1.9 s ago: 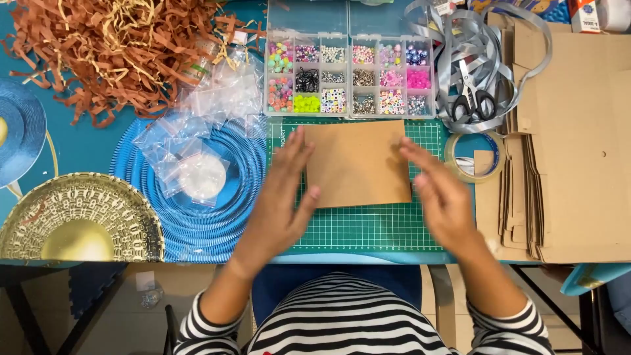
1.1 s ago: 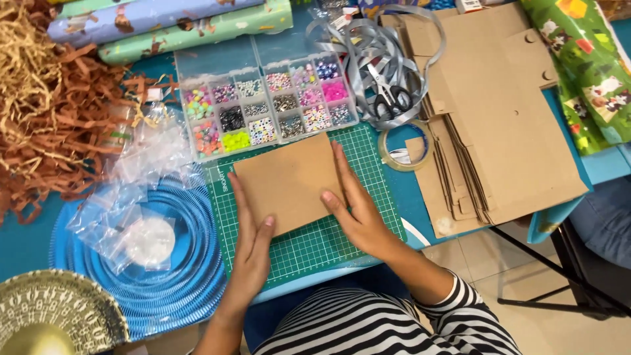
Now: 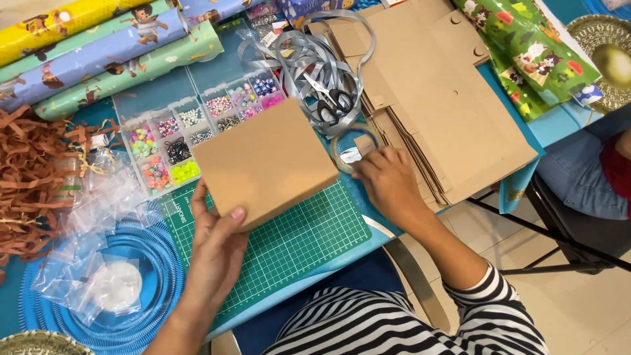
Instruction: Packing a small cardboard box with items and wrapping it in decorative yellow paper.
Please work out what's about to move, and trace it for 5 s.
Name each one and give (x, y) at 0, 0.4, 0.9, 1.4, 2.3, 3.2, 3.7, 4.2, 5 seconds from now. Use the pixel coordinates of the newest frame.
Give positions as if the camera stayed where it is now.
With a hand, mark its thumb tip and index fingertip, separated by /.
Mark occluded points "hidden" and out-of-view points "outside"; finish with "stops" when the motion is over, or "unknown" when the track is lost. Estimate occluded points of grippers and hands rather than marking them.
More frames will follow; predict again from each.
small brown cardboard box: (264, 164) (230, 164) (233, 187) (218, 199) (252, 178) (350, 124) stops
roll of clear tape: (356, 149) (289, 202) (296, 197) (296, 197) (296, 197) (296, 197) (296, 197) (283, 201) (260, 198)
black-handled scissors: (328, 99) (328, 99) (328, 101) (348, 90) (274, 215) (274, 215) (274, 215) (242, 207) (231, 179)
left hand: (240, 212)/(210, 175) (207, 218)/(180, 186) (209, 234)/(184, 205) (194, 252)/(175, 225) (230, 232)/(193, 191) (270, 231)/(282, 224) (223, 246)/(220, 232) (236, 204)/(232, 194) (208, 199)/(200, 184)
right hand: (352, 173)/(356, 168) (302, 215)/(303, 213) (339, 120)/(336, 91) (359, 101)/(353, 62) (330, 170)/(313, 122) (379, 123)/(383, 96) (344, 152)/(346, 136) (266, 218)/(260, 181) (249, 203)/(236, 196)

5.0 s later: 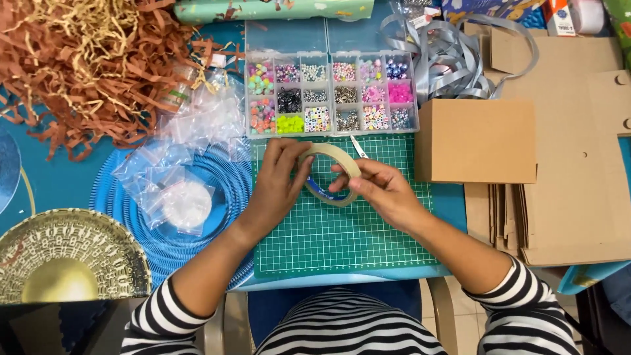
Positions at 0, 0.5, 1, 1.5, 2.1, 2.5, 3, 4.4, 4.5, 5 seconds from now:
roll of clear tape: (329, 175) (333, 181) (330, 182) (330, 181) (325, 169) (327, 179) (334, 185) (339, 184) stops
left hand: (310, 160)/(311, 143) (320, 165)/(330, 138) (311, 166)/(318, 148) (318, 172)/(329, 159) (308, 156)/(308, 139) (309, 163)/(313, 146) (319, 167)/(321, 153) (354, 214)/(341, 148) (355, 214)/(343, 150) (353, 210)/(345, 152)
right hand: (350, 181)/(334, 168) (350, 190)/(327, 177) (349, 186)/(323, 177) (345, 186)/(326, 187) (350, 178)/(329, 181) (352, 189)/(335, 193) (361, 197)/(343, 203) (353, 192)/(332, 190) (355, 193)/(333, 191) (358, 192)/(342, 196)

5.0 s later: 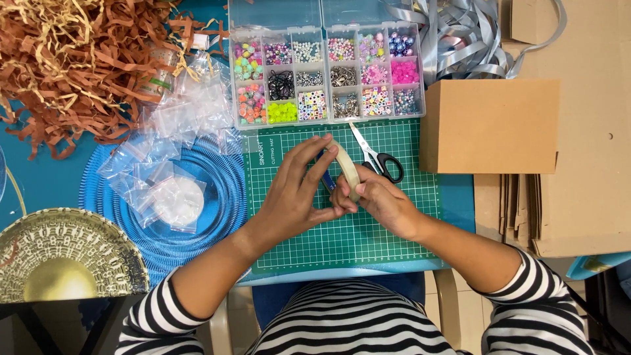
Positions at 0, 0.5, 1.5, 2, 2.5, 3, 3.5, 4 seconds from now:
roll of clear tape: (343, 173) (342, 172) (340, 175) (336, 173) (336, 170) (336, 167) stops
left hand: (351, 207)/(340, 147) (350, 209)/(335, 157) (352, 213)/(342, 152) (349, 210)/(330, 140) (347, 207)/(329, 142) (346, 205)/(338, 153) (352, 208)/(322, 141) (347, 203)/(327, 148)
right hand: (356, 189)/(338, 194) (355, 190)/(346, 204) (352, 187)/(327, 199) (350, 194)/(329, 205) (350, 195)/(330, 203) (354, 197)/(330, 198) (351, 189)/(322, 182) (349, 197)/(320, 177)

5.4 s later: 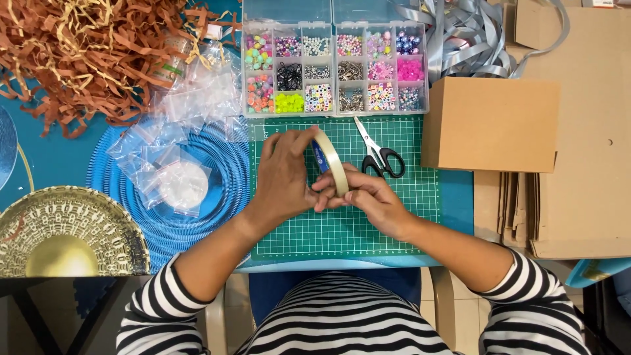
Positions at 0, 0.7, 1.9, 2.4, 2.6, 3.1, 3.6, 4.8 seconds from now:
roll of clear tape: (330, 164) (330, 164) (337, 166) (337, 170) (331, 173) (334, 168) (331, 183) (333, 185)
left hand: (343, 210)/(317, 129) (349, 202)/(328, 137) (353, 204)/(335, 142) (352, 210)/(334, 134) (335, 213)/(337, 137) (315, 166)/(329, 149) (329, 186)/(336, 174) (332, 189)/(337, 177)
right hand: (347, 198)/(314, 184) (344, 192)/(321, 186) (355, 189)/(342, 200) (364, 175)/(330, 191) (378, 165)/(369, 143) (344, 177)/(348, 160) (348, 184)/(345, 184) (348, 179)/(337, 183)

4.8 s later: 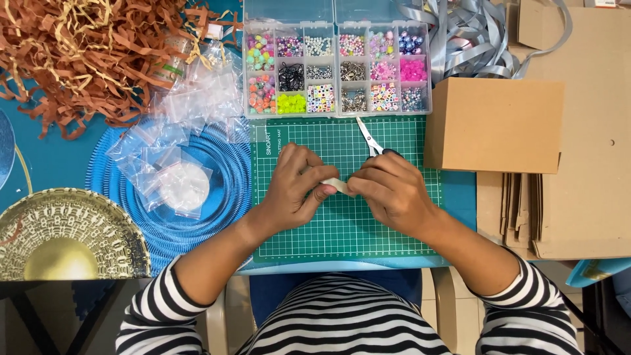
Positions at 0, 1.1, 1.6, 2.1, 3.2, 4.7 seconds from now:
right hand: (351, 179)/(340, 184) (351, 187)/(351, 184) (349, 185)/(347, 184) (350, 186)/(351, 185) stops

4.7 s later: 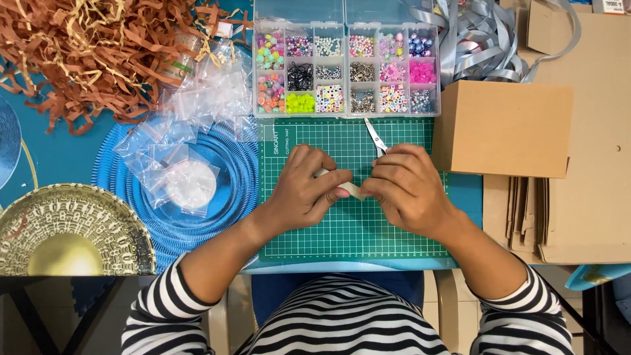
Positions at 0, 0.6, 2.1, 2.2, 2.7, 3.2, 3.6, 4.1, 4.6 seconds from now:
roll of clear tape: (343, 185) (345, 202) (348, 210) stops
black-handled scissors: (381, 146) (381, 146) (381, 146) (381, 146) (381, 146) (381, 146) (385, 165) (418, 191) (406, 193)
left hand: (348, 192)/(354, 177) (342, 183)/(353, 178) (359, 222)/(360, 186) (358, 218)/(359, 185) (353, 217)/(354, 196) (355, 212)/(361, 171) (363, 222)/(364, 171) stops
right hand: (364, 186)/(363, 186) (367, 189)/(362, 200) (375, 184)/(364, 193) (378, 185)/(365, 196) (376, 166)/(369, 177) (388, 159)/(391, 147) (393, 188)/(393, 162) (426, 221)/(415, 181) (417, 223)/(400, 183)

